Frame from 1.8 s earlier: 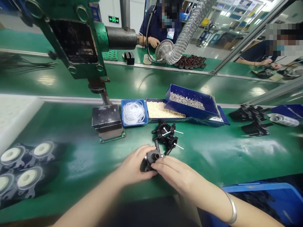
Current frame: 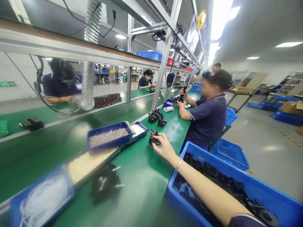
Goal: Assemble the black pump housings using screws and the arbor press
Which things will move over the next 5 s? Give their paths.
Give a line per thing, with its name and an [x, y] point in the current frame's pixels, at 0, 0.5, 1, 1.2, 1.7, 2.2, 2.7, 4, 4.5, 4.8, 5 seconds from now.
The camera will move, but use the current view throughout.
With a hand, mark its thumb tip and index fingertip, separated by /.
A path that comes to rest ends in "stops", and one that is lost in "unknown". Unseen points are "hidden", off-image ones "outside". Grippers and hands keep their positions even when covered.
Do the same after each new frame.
black pump housing assembly: [155, 138] [161, 123] [161, 120] [161, 120] [161, 120] [161, 120] [161, 120] hidden hidden hidden hidden
black pump cover with white shaft: [110, 172] [110, 172] [110, 172] [110, 172] [110, 172] [110, 172] [114, 170] outside outside outside outside
right hand: [154, 145]/[154, 138] [161, 125]/[160, 122] [137, 128]/[137, 129] [130, 129]/[133, 129] [134, 125]/[134, 128] [113, 163]/[110, 162] [113, 164]/[111, 166] outside outside outside outside

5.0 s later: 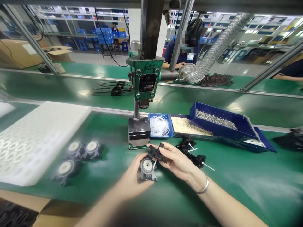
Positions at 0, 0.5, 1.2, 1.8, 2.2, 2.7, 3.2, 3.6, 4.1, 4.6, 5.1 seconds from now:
black pump cover with white shaft: [157, 154] [149, 157] [149, 165] [142, 141] [142, 119] [140, 118] [140, 120] [141, 125] [171, 168] [182, 170] [184, 170]
black pump body with white rotor: [147, 169] [148, 171] [143, 173] [141, 152] [141, 126] [139, 126] [140, 128] [142, 134] [171, 175] [182, 175] [184, 176]
arbor press lever with red knob: [181, 32] [181, 32] [181, 32] [181, 32] hidden [202, 103] [208, 103] outside outside stops
left hand: [151, 181]/[148, 155] [152, 180]/[145, 153] [153, 183]/[151, 162] [149, 157]/[142, 137] [150, 130]/[142, 115] [146, 130]/[139, 115] [146, 130]/[138, 115] [147, 138]/[140, 121] [170, 180]/[170, 164] [181, 181]/[186, 168] [179, 179]/[184, 166]
right hand: [159, 150]/[160, 152] [148, 156]/[151, 155] [147, 168]/[155, 169] [188, 79]/[199, 62] unknown

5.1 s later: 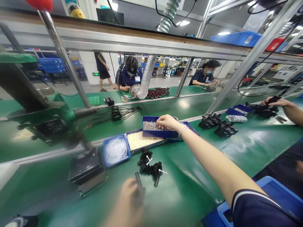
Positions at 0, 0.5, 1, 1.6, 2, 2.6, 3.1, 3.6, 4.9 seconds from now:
left hand: [139, 203]/[139, 185] [130, 171]/[128, 165] [123, 185]/[123, 189] [125, 202]/[129, 197] [124, 207]/[130, 197] [127, 205]/[128, 183] [137, 203]/[139, 183] [139, 206]/[138, 185] [134, 180]/[134, 183]
right hand: [155, 122]/[157, 124] [136, 160]/[135, 161] [138, 172]/[135, 168] [145, 187]/[144, 190] [149, 198]/[141, 187] [159, 142]/[154, 135] [154, 125]/[157, 126] [156, 120]/[157, 123] [146, 170]/[146, 169]

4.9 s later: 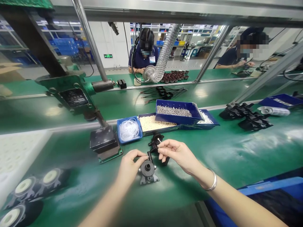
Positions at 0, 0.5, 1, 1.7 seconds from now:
left hand: [146, 157]/[146, 159] [144, 165]/[148, 157] [150, 186]/[148, 160] [148, 184]/[148, 161]
right hand: [159, 150]/[159, 149] [155, 166]/[158, 167] [152, 178]/[150, 179] [155, 183]/[148, 181]

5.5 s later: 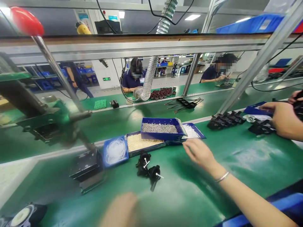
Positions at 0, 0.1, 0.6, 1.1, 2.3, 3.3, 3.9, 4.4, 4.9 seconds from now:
black pump cover with white shaft: [154, 175] [154, 175] [153, 184] [133, 208] [102, 191] [107, 204] [73, 165] [80, 154] [80, 155]
black pump body with white rotor: [26, 216] [26, 216] [26, 216] [26, 216] [104, 213] [95, 225] [67, 175] [75, 163] [77, 164]
arbor press lever with red knob: [54, 66] [54, 66] [54, 66] [54, 66] [54, 66] [54, 66] [54, 66] [93, 134] [84, 139]
right hand: [184, 146]/[182, 145] [174, 158]/[172, 157] [155, 184]/[156, 181] [130, 204]/[126, 202] [96, 189]/[102, 188] [98, 212]/[107, 211] outside/[15, 28] [44, 202]/[59, 208] [27, 208]/[42, 223]

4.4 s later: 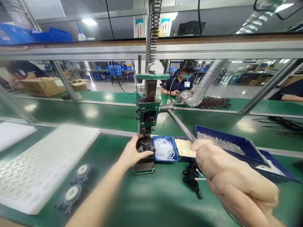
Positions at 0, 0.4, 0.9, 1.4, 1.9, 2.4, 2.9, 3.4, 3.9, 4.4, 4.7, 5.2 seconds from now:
black pump cover with white shaft: [145, 142] [146, 143] [171, 189] [181, 196] [181, 195] [180, 195] [184, 193] [184, 193] [181, 193] stops
black pump body with white rotor: [145, 148] [146, 151] [173, 200] [182, 203] [182, 201] [181, 203] [184, 203] [184, 203] [183, 203] [182, 203] [183, 203] [181, 201]
arbor press lever with red knob: [187, 131] [190, 135] [173, 85] stops
left hand: [152, 152]/[144, 138] [151, 151]/[143, 138] [171, 206]/[166, 185] [177, 204]/[181, 189] [177, 206]/[183, 189] [177, 209]/[180, 189] [191, 177]/[181, 163] [170, 185]/[168, 186] [168, 194]/[173, 194] [168, 200]/[177, 197] [168, 202]/[175, 196] [177, 205]/[180, 185]
right hand: [221, 187]/[217, 197] [225, 188]/[228, 206] [200, 85]/[195, 75] [205, 133]/[209, 136] [209, 138]/[209, 139] [209, 139]/[213, 140] [195, 165]/[197, 166] [194, 181]/[191, 176] [189, 192]/[190, 197] [193, 209]/[186, 195] stops

